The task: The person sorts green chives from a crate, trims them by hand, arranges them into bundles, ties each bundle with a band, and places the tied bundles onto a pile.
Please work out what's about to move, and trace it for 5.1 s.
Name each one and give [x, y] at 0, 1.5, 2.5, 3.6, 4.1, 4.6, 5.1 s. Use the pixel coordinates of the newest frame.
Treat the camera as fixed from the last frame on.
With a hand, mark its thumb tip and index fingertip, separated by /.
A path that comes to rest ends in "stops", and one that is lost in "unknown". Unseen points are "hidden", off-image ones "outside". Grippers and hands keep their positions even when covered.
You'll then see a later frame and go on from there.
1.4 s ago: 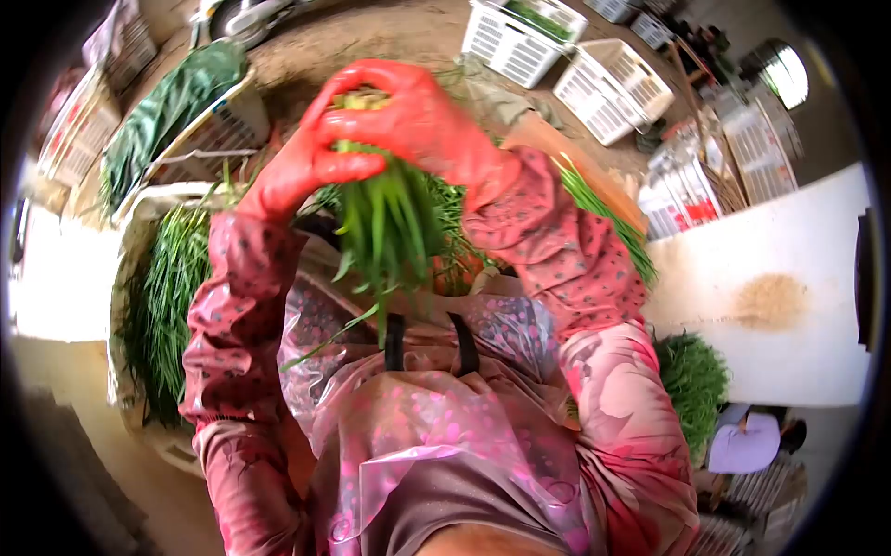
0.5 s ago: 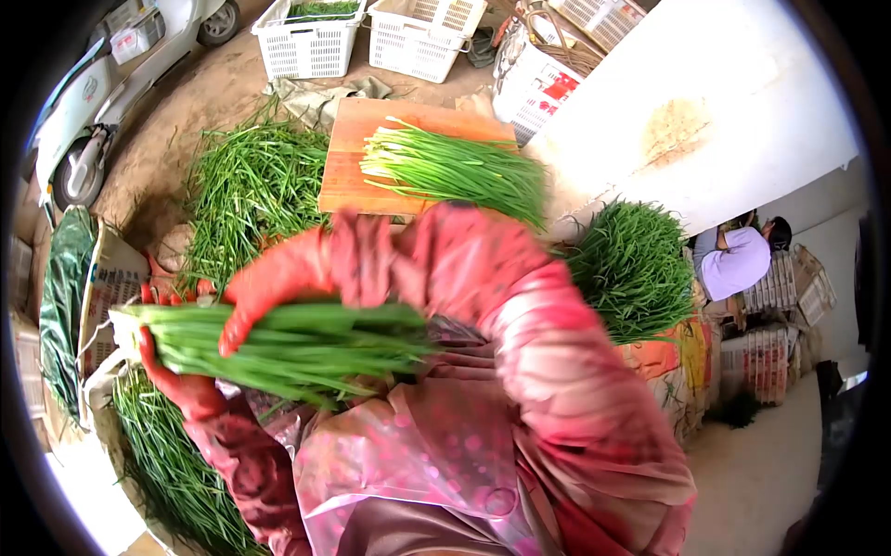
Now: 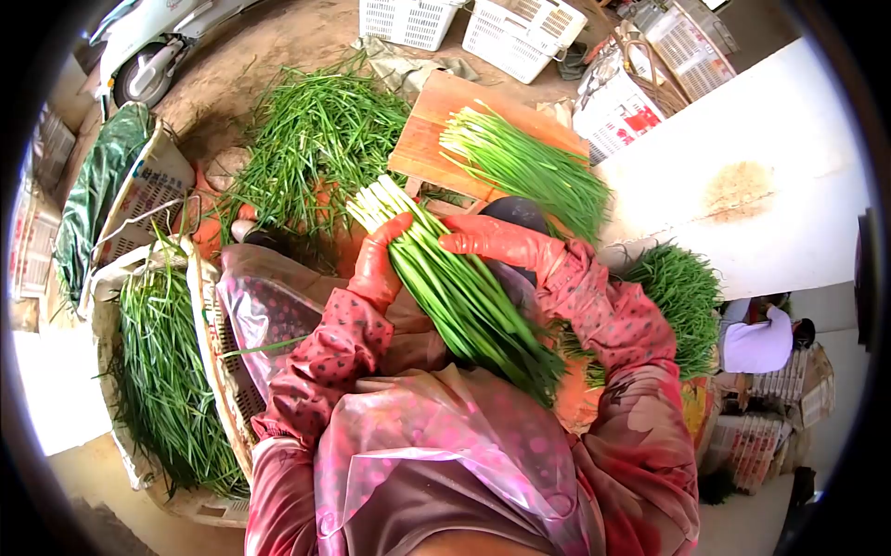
handful of green chives: [457, 289] [454, 256] [448, 211] [374, 248] [394, 263] [411, 256] [404, 259]
small handful of green chives: hidden hidden [319, 283] [203, 426] stops
left hand: [403, 214]/[416, 201] [416, 218]/[421, 210] [266, 225]/[283, 219] [194, 301]/[186, 292] [251, 229]/[259, 240] [312, 239]/[327, 257] [323, 235]/[355, 224]
right hand: [440, 247]/[425, 242] [440, 208]/[429, 195] [435, 126]/[408, 117] [326, 223]/[324, 214] [346, 253]/[346, 248] [363, 246]/[359, 236] [353, 250]/[355, 253]

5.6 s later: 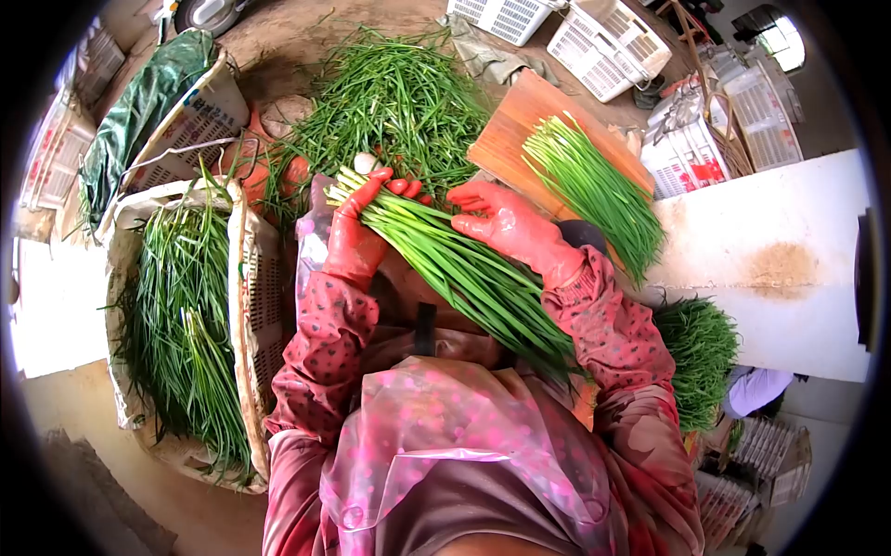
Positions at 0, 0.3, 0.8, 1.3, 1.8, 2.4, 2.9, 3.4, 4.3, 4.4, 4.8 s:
handful of green chives: [452, 264] [416, 275] [320, 269] [307, 278] [296, 282] [237, 283] [231, 162] [373, 63] [682, 188] [670, 186] [615, 157]
left hand: [374, 182]/[389, 173] [345, 191]/[359, 184] [210, 297]/[211, 288] [207, 307]/[208, 297] [209, 309]/[212, 303] [162, 273]/[171, 263] [241, 77]/[225, 74] [414, 5]/outside [570, 200]/[582, 185] [561, 202]/[576, 185] [556, 205]/[582, 198]
right hand: [449, 224]/[448, 210] [363, 238]/[371, 229] [502, 283]/[508, 278] [369, 234]/[364, 231] [351, 241]/[360, 239] [389, 191]/[389, 139] [398, 177]/[406, 114] [358, 121]/[380, 64] [685, 201]/[690, 190] [673, 199]/[679, 188] [620, 166]/[620, 151]

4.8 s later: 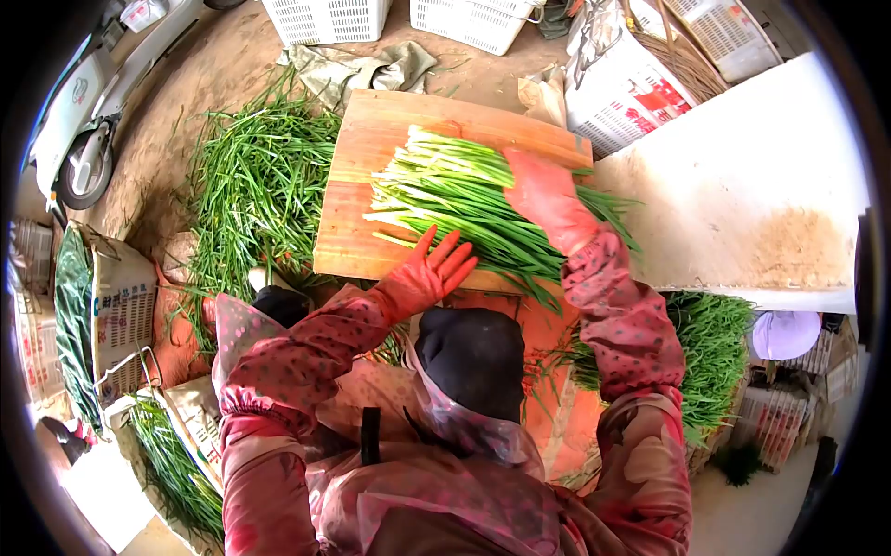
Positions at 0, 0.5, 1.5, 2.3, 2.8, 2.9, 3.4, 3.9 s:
large bundle of trimmed chives: [480, 208] [495, 213] [517, 216] [528, 219] [530, 225] [528, 223] [517, 220] [494, 209]
left hand: [440, 280]/[472, 255] [444, 211]/[465, 161] [446, 231]/[467, 163] [445, 235]/[468, 165] [447, 234]/[470, 166] [447, 234]/[468, 167] [448, 233]/[468, 164] [444, 223]/[462, 166]
right hand: [512, 182]/[508, 154] [476, 186]/[472, 172] [552, 214]/[558, 210] [535, 275]/[538, 260] [567, 277]/[569, 266] [571, 275]/[573, 264] [571, 255]/[575, 249] [515, 159]/[516, 153]

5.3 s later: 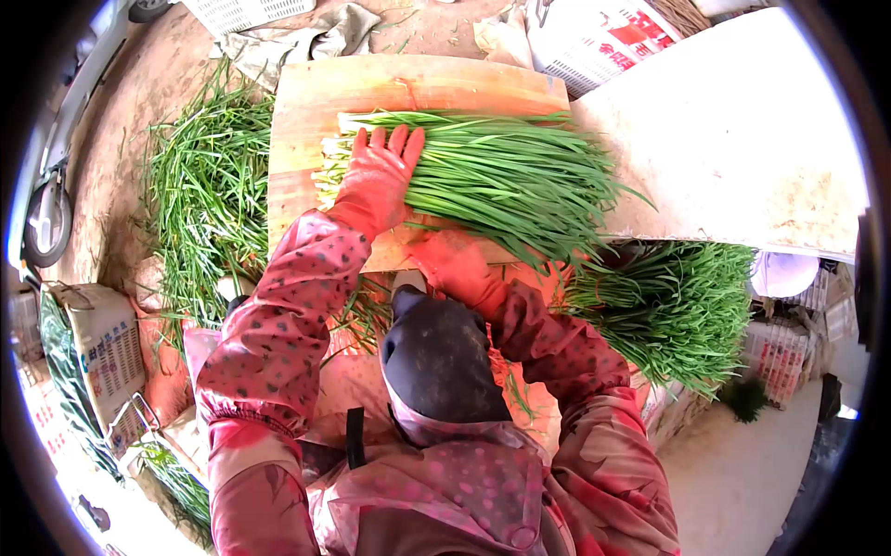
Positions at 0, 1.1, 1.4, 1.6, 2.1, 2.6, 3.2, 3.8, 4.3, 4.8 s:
thin red tie band: [422, 228] [424, 171] stops
left hand: [405, 200]/[415, 129] [419, 105]/[410, 103] [432, 115]/[424, 109] [430, 121]/[430, 111] [424, 122]/[426, 124] [424, 124]/[428, 124] [428, 122]/[434, 119] [428, 124]/[424, 128] [421, 165]/[402, 98] [413, 194]/[406, 119]
right hand: [416, 255]/[410, 246] [421, 151]/[426, 149] [425, 149]/[424, 147] [424, 147]/[424, 148] [426, 140]/[429, 147] [424, 137]/[430, 147] [422, 144]/[427, 152] [422, 139]/[434, 140] [414, 131]/[423, 132] [440, 233]/[437, 216]

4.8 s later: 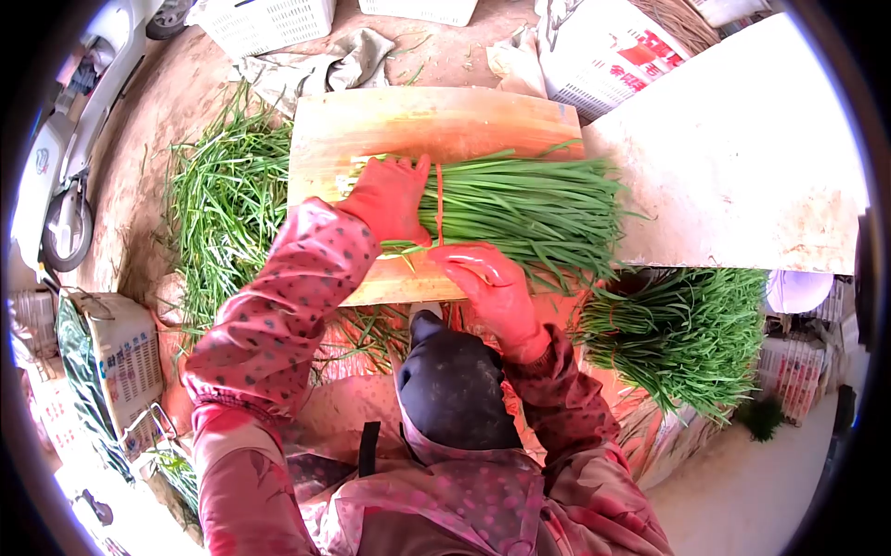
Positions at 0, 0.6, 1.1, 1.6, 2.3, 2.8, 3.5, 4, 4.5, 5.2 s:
large bundle of trimmed chives: [487, 206] [496, 207] [476, 110] [518, 123] [454, 167] [453, 163] [449, 211] [478, 220] [465, 221] [471, 230]
thin red tie band: [440, 203] [423, 213] hidden hidden [411, 201] [405, 232] [441, 221] [433, 223] [447, 210] [441, 230]
left hand: [425, 229]/[418, 155] [443, 232]/[424, 200] [434, 239]/[436, 166] [436, 242]/[443, 177] [416, 256]/[371, 186] [412, 265]/[385, 195] [275, 201]/[241, 167] [371, 198]/[356, 167] [453, 215]/[452, 200] [443, 245]/[451, 226]
right hand: [448, 273]/[445, 255] [416, 256]/[418, 228] [439, 222]/[441, 195] [432, 211]/[435, 192] [441, 240]/[449, 226] [407, 215]/[414, 231] [460, 172]/[447, 192] [450, 181]/[437, 197] [454, 190]/[449, 205] [444, 199]/[431, 212]

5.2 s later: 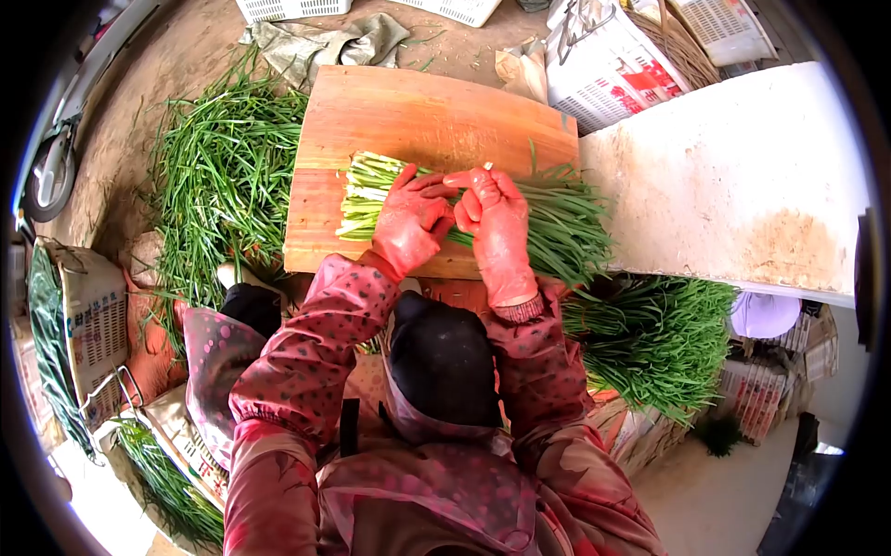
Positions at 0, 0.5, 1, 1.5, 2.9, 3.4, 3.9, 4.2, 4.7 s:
large bundle of trimmed chives: [480, 211] [498, 220] [515, 216] [553, 162] [693, 482] [689, 420] [710, 430] [710, 430] hidden
thin red tie band: [457, 206] [449, 229] [444, 251] [526, 299] hidden hidden hidden hidden hidden
left hand: [451, 222]/[462, 206] [455, 212]/[467, 169] [440, 233]/[440, 205] [624, 146]/[584, 68] [517, 269]/[512, 224] [273, 292]/[271, 267] [342, 271]/[338, 245] [325, 287]/[323, 264] [377, 328]/[364, 290]
right hand: [469, 176]/[455, 186] [487, 275]/[470, 269] [498, 231]/[477, 210] [615, 243]/[608, 158] [682, 446]/[685, 447] [673, 399]/[677, 399] [709, 407]/[715, 403] [703, 386]/[704, 382] [659, 387]/[648, 389]

